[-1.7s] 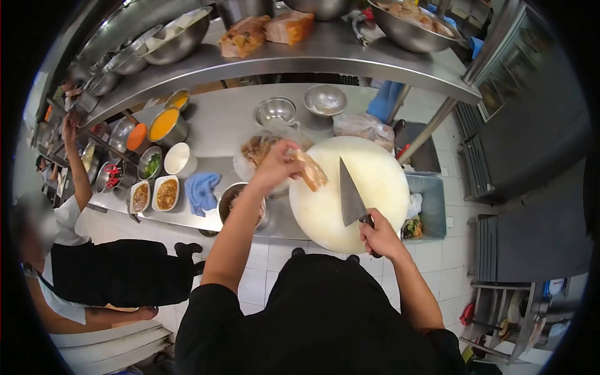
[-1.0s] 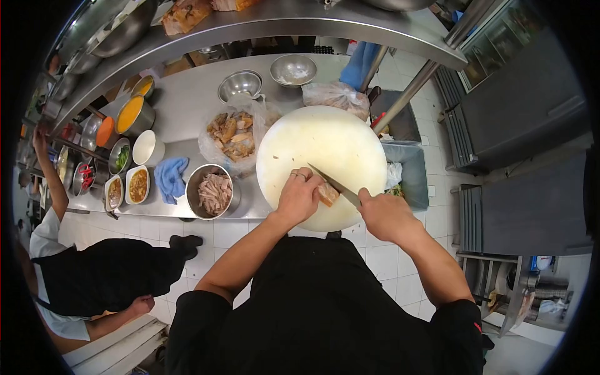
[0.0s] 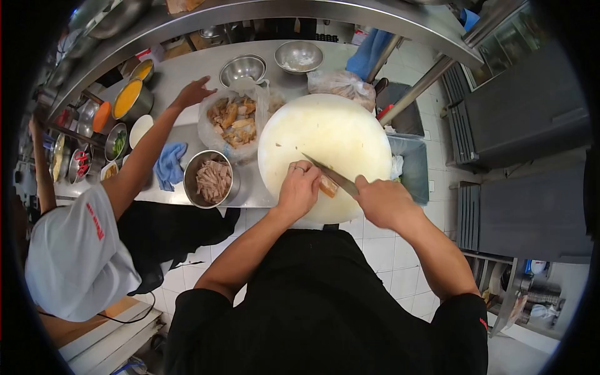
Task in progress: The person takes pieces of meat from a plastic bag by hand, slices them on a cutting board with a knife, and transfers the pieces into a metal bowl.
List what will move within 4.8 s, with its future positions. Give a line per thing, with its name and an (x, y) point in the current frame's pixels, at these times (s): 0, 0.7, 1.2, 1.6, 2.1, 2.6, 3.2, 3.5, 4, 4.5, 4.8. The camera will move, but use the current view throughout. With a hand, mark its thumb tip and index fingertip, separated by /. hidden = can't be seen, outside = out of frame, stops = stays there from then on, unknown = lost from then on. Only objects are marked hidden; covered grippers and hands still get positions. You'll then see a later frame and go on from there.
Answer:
large kitchen knife with black handle: (341, 182) (342, 182) (343, 192) (337, 186) (346, 181) (386, 183) (266, 185) (340, 157) (344, 155) (347, 152) (343, 155)
pork belly chunk with orange skin: (325, 184) (325, 182) (326, 182) (322, 178) (315, 179) (342, 173) (210, 178) hidden hidden hidden hidden
left hand: (316, 179)/(317, 176) (312, 179)/(315, 177) (310, 181)/(314, 180) (310, 176)/(312, 175) (307, 168)/(301, 161) (354, 172)/(335, 148) (221, 163)/(207, 154) (301, 171)/(295, 156) (225, 111)/(226, 108) (241, 118)/(242, 112) (286, 139)/(286, 131)
right hand: (364, 198)/(367, 192) (359, 202)/(368, 195) (360, 210)/(369, 205) (353, 196)/(361, 189) (361, 189)/(363, 195) (396, 197)/(394, 204) (281, 198)/(284, 199) (347, 175)/(346, 177) stops

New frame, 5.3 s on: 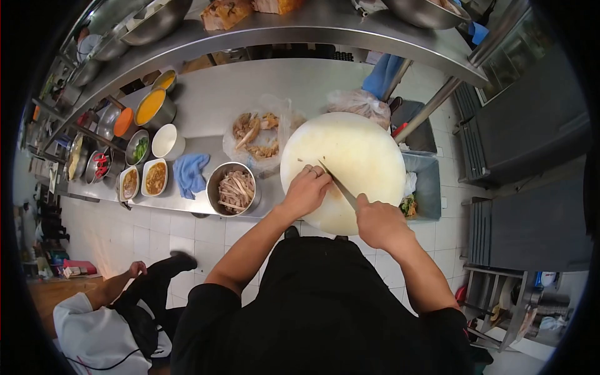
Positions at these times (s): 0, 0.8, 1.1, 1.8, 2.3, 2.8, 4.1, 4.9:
large kitchen knife with black handle: (347, 193) (341, 188) (341, 186) (303, 189) (322, 173) (332, 169) stops
thin pale piece of pork: (330, 186) (326, 186) (325, 185) (290, 180) hidden hidden hidden hidden
left hand: (325, 186)/(328, 182) (323, 184)/(324, 183) (322, 183)/(323, 182) (286, 179)/(285, 165) (241, 152)/(236, 142) (267, 129)/(261, 125) (261, 171)/(258, 163) (265, 149)/(265, 137)
right hand: (361, 215)/(365, 210) (361, 203)/(362, 198) (352, 193)/(361, 196) (308, 204)/(310, 206) (329, 193)/(329, 197) (336, 189)/(338, 194) stops

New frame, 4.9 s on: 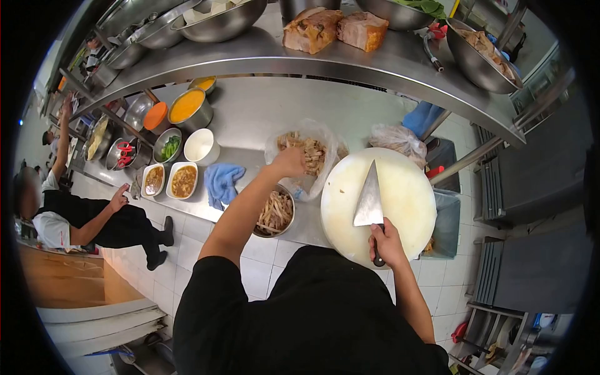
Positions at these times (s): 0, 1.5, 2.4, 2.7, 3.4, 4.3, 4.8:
large kitchen knife with black handle: (369, 205) (369, 206) (368, 207) (380, 211) (383, 230) (388, 233) (406, 241)
small brown piece of pork: hidden hidden (289, 142) (339, 183) (363, 221) (366, 221) (368, 221)
left hand: (306, 173)/(306, 161) (291, 157)/(291, 149) (294, 149)/(295, 145) (344, 186)/(344, 176) (360, 227)/(363, 225) (358, 221)/(361, 220) (361, 219)/(373, 210)
right hand: (373, 225)/(372, 228) (371, 227)/(372, 230) (371, 228)/(371, 229) (384, 230)/(385, 229) (398, 248)/(402, 243) (410, 246)/(409, 240) (417, 255)/(414, 258)

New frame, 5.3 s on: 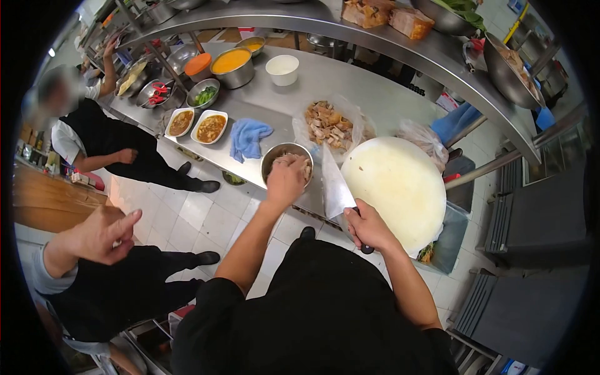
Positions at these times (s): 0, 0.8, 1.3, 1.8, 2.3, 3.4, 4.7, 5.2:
large kitchen knife with black handle: (337, 193) (388, 191) (386, 190) (387, 191) (387, 191) (386, 192) (393, 218) (396, 220)
left hand: (299, 171)/(304, 158) (341, 141)/(339, 138) (360, 134)/(365, 122) (325, 128)/(327, 123) (353, 133)/(352, 122) (322, 121)/(321, 114) (371, 207)/(373, 201) (370, 206)/(372, 203)
right hand: (348, 211)/(349, 216) (386, 211)/(385, 214) (385, 209)/(384, 213) (385, 210)/(385, 215) (386, 211)/(385, 215) (384, 211)/(383, 213) (405, 238)/(408, 234) (405, 244)/(405, 241)

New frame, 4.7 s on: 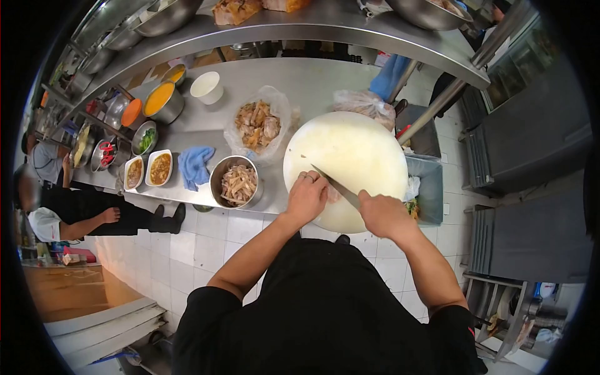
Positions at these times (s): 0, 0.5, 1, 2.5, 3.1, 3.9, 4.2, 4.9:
large kitchen knife with black handle: (347, 194) (350, 196) (348, 189) (375, 194) (309, 199) (341, 176) (349, 178) (352, 178)
pinkish piece of pork: (331, 192) (332, 192) (330, 189) (332, 186) (286, 184) hidden hidden hidden
left hand: (323, 190)/(324, 184) (322, 190)/(323, 187) (321, 192)/(321, 190) (338, 186)/(322, 175) (285, 180)/(280, 167) (264, 121)/(261, 113) (277, 128)/(274, 123) (276, 124)/(273, 114)
right hand: (366, 210)/(369, 205) (367, 217)/(368, 214) (370, 213)/(365, 210) (385, 202)/(386, 210) (317, 214)/(317, 210) (345, 194)/(347, 197) (350, 196)/(352, 200) (352, 197)/(352, 197)

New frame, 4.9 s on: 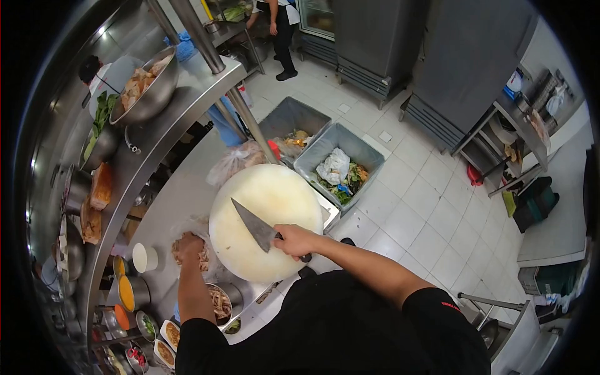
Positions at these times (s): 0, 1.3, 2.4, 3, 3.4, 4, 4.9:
large kitchen knife with black handle: (261, 231) (260, 238) (257, 234) (255, 233) (256, 233) (275, 213) (277, 232)
golden-skinned piece of pork: hidden hidden hidden hidden (183, 240) (268, 240) (268, 240)
left hand: (198, 241)/(191, 236) (190, 248)/(190, 253) (191, 245)/(191, 248) (188, 252)/(186, 241) (184, 243)/(180, 238) (264, 250)/(261, 240) (263, 245)/(260, 239)
right hand: (273, 243)/(277, 240) (274, 247)/(277, 242) (271, 245)/(277, 242) (270, 244)/(278, 241) (271, 244)/(276, 242) (298, 225)/(295, 215) (308, 234)/(302, 226)

